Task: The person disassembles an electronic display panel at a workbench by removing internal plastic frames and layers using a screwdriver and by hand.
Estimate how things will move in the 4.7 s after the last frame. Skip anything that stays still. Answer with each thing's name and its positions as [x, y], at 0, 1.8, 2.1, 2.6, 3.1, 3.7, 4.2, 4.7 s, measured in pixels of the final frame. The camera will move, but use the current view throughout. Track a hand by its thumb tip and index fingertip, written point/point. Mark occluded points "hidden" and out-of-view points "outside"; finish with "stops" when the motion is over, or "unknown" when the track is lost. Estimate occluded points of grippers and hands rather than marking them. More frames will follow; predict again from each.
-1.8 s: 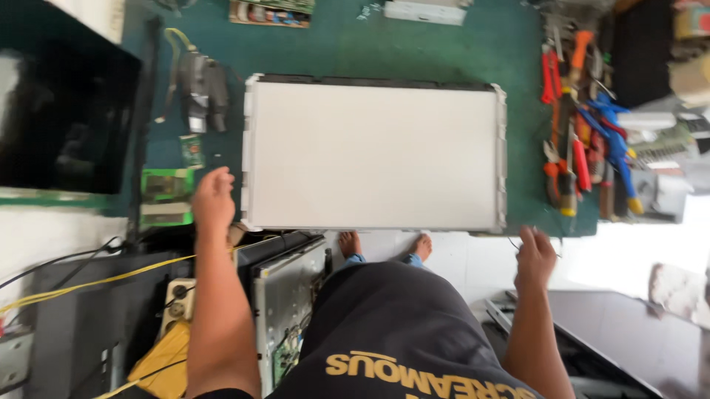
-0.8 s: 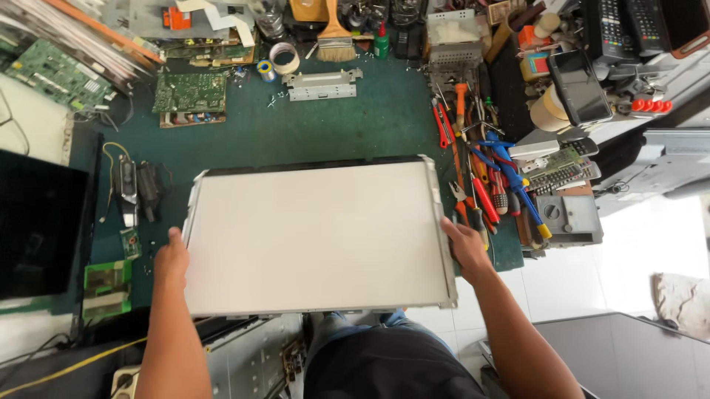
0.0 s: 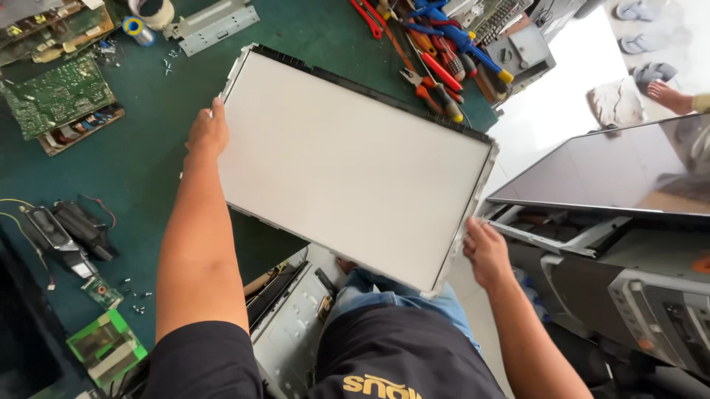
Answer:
white display backlight panel: [349, 168] [309, 223] [294, 227] [269, 233] [246, 238] [270, 218] [277, 203] [281, 213]
long black plastic frame strip: [372, 93] [364, 174] [351, 183] [332, 197] [316, 208] [347, 248] [320, 266] [330, 270]
left hand: [221, 95]/[212, 113] [371, 326]/[364, 322] unknown
right hand: [471, 226]/[471, 236] [392, 293]/[389, 295] [440, 302]/[438, 293] [370, 165]/[377, 169] [211, 91]/[209, 92] [334, 84]/[364, 102] [408, 141]/[403, 139] [429, 153]/[432, 166]

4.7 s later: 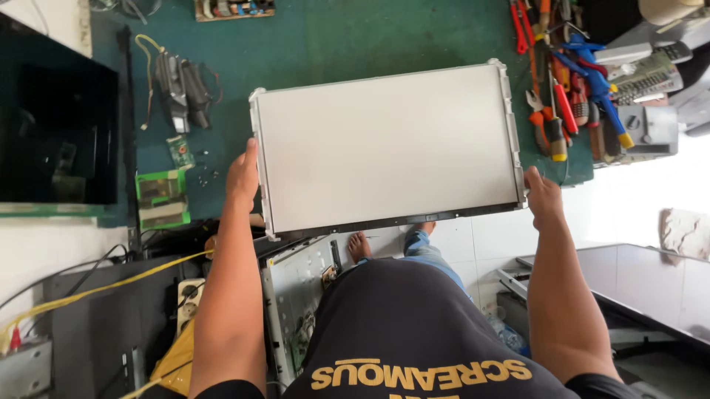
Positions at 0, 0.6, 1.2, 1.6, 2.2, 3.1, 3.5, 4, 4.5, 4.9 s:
white display backlight panel: [386, 150] [382, 145] [396, 111] [393, 55] [394, 30] [399, 23] [404, 23] [402, 26] [397, 26] [387, 33]
long black plastic frame strip: [397, 222] [393, 219] [395, 147] [394, 46] [395, 8] [402, 10] [408, 11] [407, 14] [401, 14] [390, 19]
small thin metal screwdriver: hidden hidden hidden hidden hidden [595, 33] [596, 33] [590, 40] [577, 22] [600, 11]
left hand: [255, 144]/[258, 156] [260, 230]/[261, 227] [205, 165]/[186, 154] [202, 86]/[166, 82] [551, 18]/outside [562, 16]/outside [569, 16]/outside [567, 20]/outside [569, 17]/outside [562, 18]/outside
right hand: [529, 169]/[521, 184] [528, 192]/[519, 203] [579, 145]/[595, 122] [600, 43]/[611, 34] [575, 18]/[595, 9] [587, 40]/[589, 30] [586, 40]/[590, 29] [577, 39]/[581, 33] [582, 38]/[583, 37] [579, 31]/outside

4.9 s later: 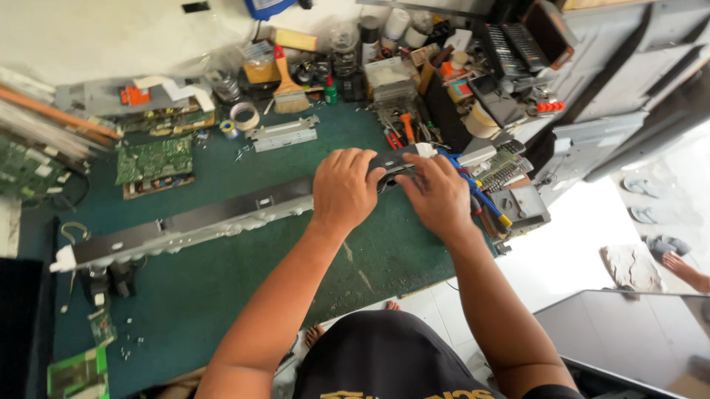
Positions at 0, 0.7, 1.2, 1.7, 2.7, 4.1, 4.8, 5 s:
white display backlight panel: [255, 213] [277, 210] [284, 205] [281, 204] [271, 212] [244, 223] stops
long black plastic frame strip: [255, 203] [270, 204] [282, 200] [279, 199] [269, 207] [236, 209] stops
small thin metal screwdriver: [406, 168] [394, 158] [399, 158] [396, 157] hidden [186, 286] [170, 269] [168, 266]
left hand: [386, 174]/[374, 160] [371, 191]/[352, 164] [261, 219]/[254, 205] [261, 218]/[254, 204] [259, 219]/[254, 205] [109, 256]/[100, 240] stops
right hand: [399, 182]/[406, 161] [392, 185]/[391, 161] [398, 179]/[394, 159] [397, 179]/[393, 157] [287, 217]/[282, 201] [178, 284]/[179, 277] [157, 264]/[162, 257] [154, 262]/[159, 255]

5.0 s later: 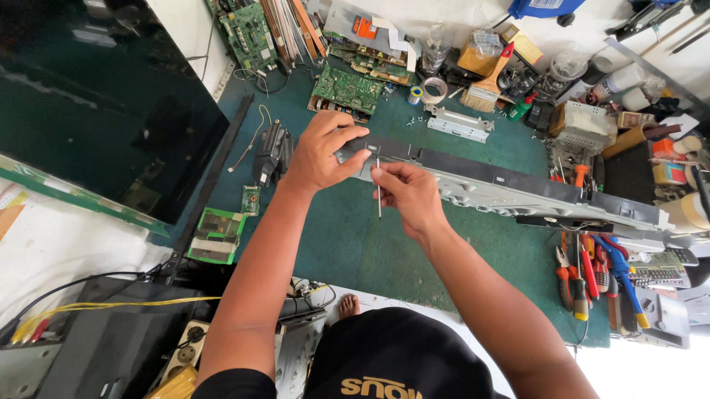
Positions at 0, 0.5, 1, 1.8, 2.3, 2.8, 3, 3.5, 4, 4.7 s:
white display backlight panel: [494, 191] [493, 187] [489, 190] [459, 245] [433, 263] [419, 262] [419, 261] [413, 258] [419, 256] [425, 256]
long black plastic frame strip: [494, 176] [496, 174] [497, 178] [473, 258] [423, 325] [418, 333] [416, 330] [408, 326] [408, 323] [413, 328]
small thin metal screwdriver: [379, 188] [371, 184] [397, 224] [619, 326] [558, 356] [536, 379] [540, 391] [510, 396] [513, 395] [517, 385]
left hand: [367, 154]/[366, 138] [369, 153]/[368, 136] [376, 157]/[374, 139] [356, 247]/[337, 206] [278, 279]/[291, 266] [289, 287]/[295, 277] [276, 301]/[278, 295] [347, 336]/[341, 325] [349, 322]/[348, 323] [351, 319]/[354, 328]
right hand: [375, 179]/[375, 175] [371, 172]/[368, 171] [396, 220]/[394, 219] [654, 324]/[611, 323] [589, 351]/[554, 352] [572, 357]/[540, 359] [564, 369]/[538, 366] [519, 382]/[514, 363] [522, 384]/[517, 365] [524, 370]/[520, 363]

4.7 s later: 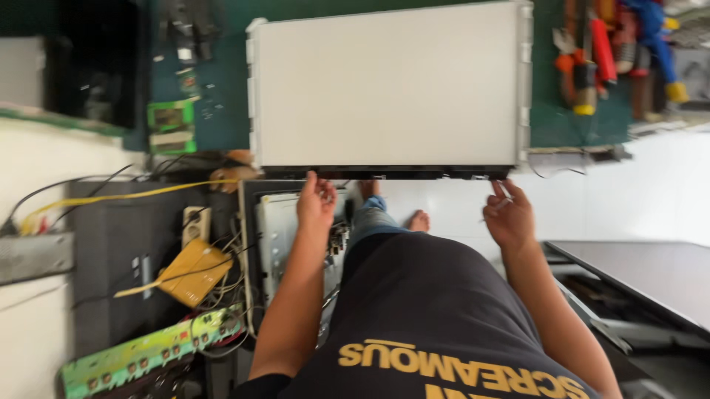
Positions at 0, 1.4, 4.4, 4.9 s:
long black plastic frame strip: [386, 172] [386, 165] [143, 51] [143, 61]
left hand: [314, 172]/[321, 181] [490, 184]/[491, 169] [139, 157]/[156, 158] [141, 162]/[158, 164]
right hand: [507, 189]/[505, 183] [519, 179]/[514, 184] unknown

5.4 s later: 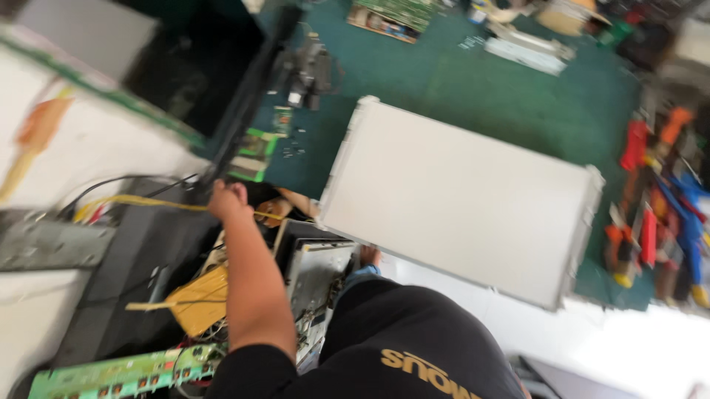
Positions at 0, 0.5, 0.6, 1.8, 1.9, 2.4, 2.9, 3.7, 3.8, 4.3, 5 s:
white display backlight panel: [460, 202] [460, 202] [460, 202] [487, 162] [478, 158] [490, 128] [507, 116] [516, 175] [511, 180] [502, 186] [496, 180]
long black plastic frame strip: [253, 94] [279, 62] [279, 62] [279, 62] [279, 62] [279, 62] [279, 62] [279, 62] [279, 62] [279, 62] hidden
small thin metal screwdriver: hidden hidden hidden hidden hidden hidden hidden [667, 234] [663, 233] [621, 238] [634, 247]
left hand: [218, 180]/[226, 185] [287, 194]/[294, 195] [299, 196]/[294, 194] [315, 126]/[309, 111] [318, 134]/[306, 106] [354, 66]/[341, 54] [348, 51]/[323, 57] [523, 229]/[503, 234] [516, 235]/[497, 232] [491, 259]/[481, 264] [455, 264]/[447, 258]
right hand: [496, 386]/[499, 367] [516, 344]/[525, 334] [538, 327]/[539, 329] [695, 281]/[685, 243] [680, 269]/[685, 234] outside outside [648, 242]/[650, 225] [645, 242]/[641, 231] [614, 248]/[598, 238] [615, 260]/[615, 242]

